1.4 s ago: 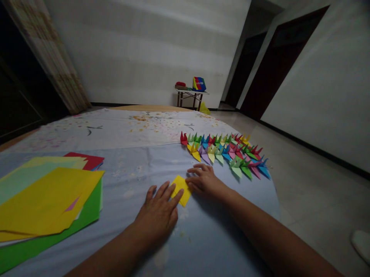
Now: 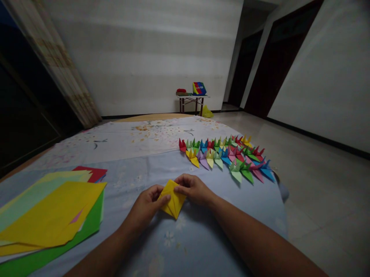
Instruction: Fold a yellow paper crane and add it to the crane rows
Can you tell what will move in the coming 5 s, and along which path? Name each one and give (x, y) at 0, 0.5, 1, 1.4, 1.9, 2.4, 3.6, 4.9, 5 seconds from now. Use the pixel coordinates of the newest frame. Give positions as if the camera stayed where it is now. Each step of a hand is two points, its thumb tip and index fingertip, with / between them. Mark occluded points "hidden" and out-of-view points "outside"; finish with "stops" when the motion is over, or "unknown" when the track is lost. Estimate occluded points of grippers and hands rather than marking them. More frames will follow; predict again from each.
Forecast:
left hand: (172, 195)/(171, 194) (175, 192)/(173, 191) (175, 191)/(172, 190) (172, 188)/(171, 187) (173, 190)/(171, 188) (173, 190)/(171, 189) (173, 191)/(176, 188) (174, 190)/(176, 193) (174, 190)/(177, 193)

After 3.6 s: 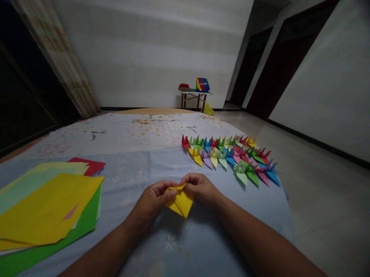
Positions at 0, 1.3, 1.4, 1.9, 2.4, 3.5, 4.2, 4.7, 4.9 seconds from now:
folded yellow origami paper: (181, 202) (181, 200) (181, 200) (181, 199) (177, 200) (175, 179) (180, 187) (175, 191) (175, 192)
left hand: (177, 191)/(180, 187) (178, 190)/(180, 192) (178, 189)/(180, 192) (177, 188)/(180, 190) (178, 189)/(176, 193) (173, 182)/(176, 181) (175, 185)/(175, 176) (172, 184)/(168, 173) (172, 185)/(168, 173)
right hand: (181, 188)/(182, 186) (181, 186)/(184, 188) (180, 187)/(183, 187) (183, 185)/(184, 186) (179, 187)/(181, 189) (183, 181)/(180, 180) (185, 178)/(185, 178) (181, 185)/(182, 178) (180, 186)/(183, 184)

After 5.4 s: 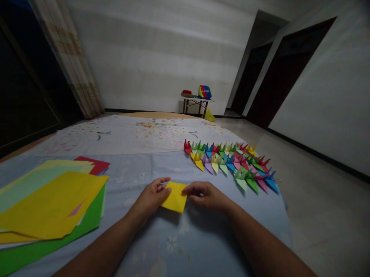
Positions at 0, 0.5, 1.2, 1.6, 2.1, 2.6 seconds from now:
folded yellow origami paper: (175, 197) (178, 205) stops
left hand: (174, 187)/(171, 180) (175, 199)/(179, 190) (178, 213)/(180, 201) (177, 219)/(181, 201) (177, 219)/(178, 201) (180, 219)/(181, 219)
right hand: (189, 199)/(182, 195) (190, 208)/(183, 209) (192, 199)/(189, 197) (186, 195)/(186, 196) (179, 197)/(178, 197) (180, 196)/(179, 193)

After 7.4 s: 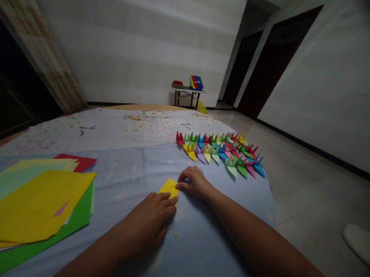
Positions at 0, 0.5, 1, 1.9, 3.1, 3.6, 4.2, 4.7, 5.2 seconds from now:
right hand: (177, 187)/(180, 183) (177, 187)/(180, 183) (176, 186)/(180, 183) (173, 187)/(175, 183) (177, 204)/(171, 200) (177, 205)/(171, 203) (179, 189)/(176, 183) (178, 189)/(175, 187) (178, 189)/(175, 187)

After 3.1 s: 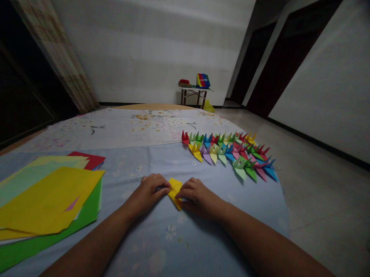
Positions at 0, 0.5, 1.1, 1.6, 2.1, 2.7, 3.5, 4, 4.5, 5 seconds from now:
left hand: (170, 190)/(171, 189) (171, 209)/(176, 203) (169, 214)/(178, 195) (164, 212)/(177, 197) (162, 212)/(177, 196) (165, 210)/(178, 198) (177, 203)/(177, 197) (177, 204)/(178, 197) (178, 206)/(179, 196) (182, 219)/(179, 197)
right hand: (181, 206)/(176, 201) (181, 207)/(175, 204) (184, 190)/(181, 183) (182, 190)/(180, 188) (183, 190)/(180, 188) (181, 195)/(181, 190) stops

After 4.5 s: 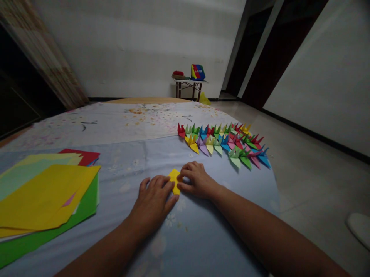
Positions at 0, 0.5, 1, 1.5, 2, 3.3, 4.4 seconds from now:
left hand: (176, 195)/(176, 187) (180, 207)/(177, 187) (174, 193)/(176, 185) (174, 192)/(176, 186) (174, 192)/(176, 185) (169, 207)/(177, 195) (169, 206)/(175, 198)

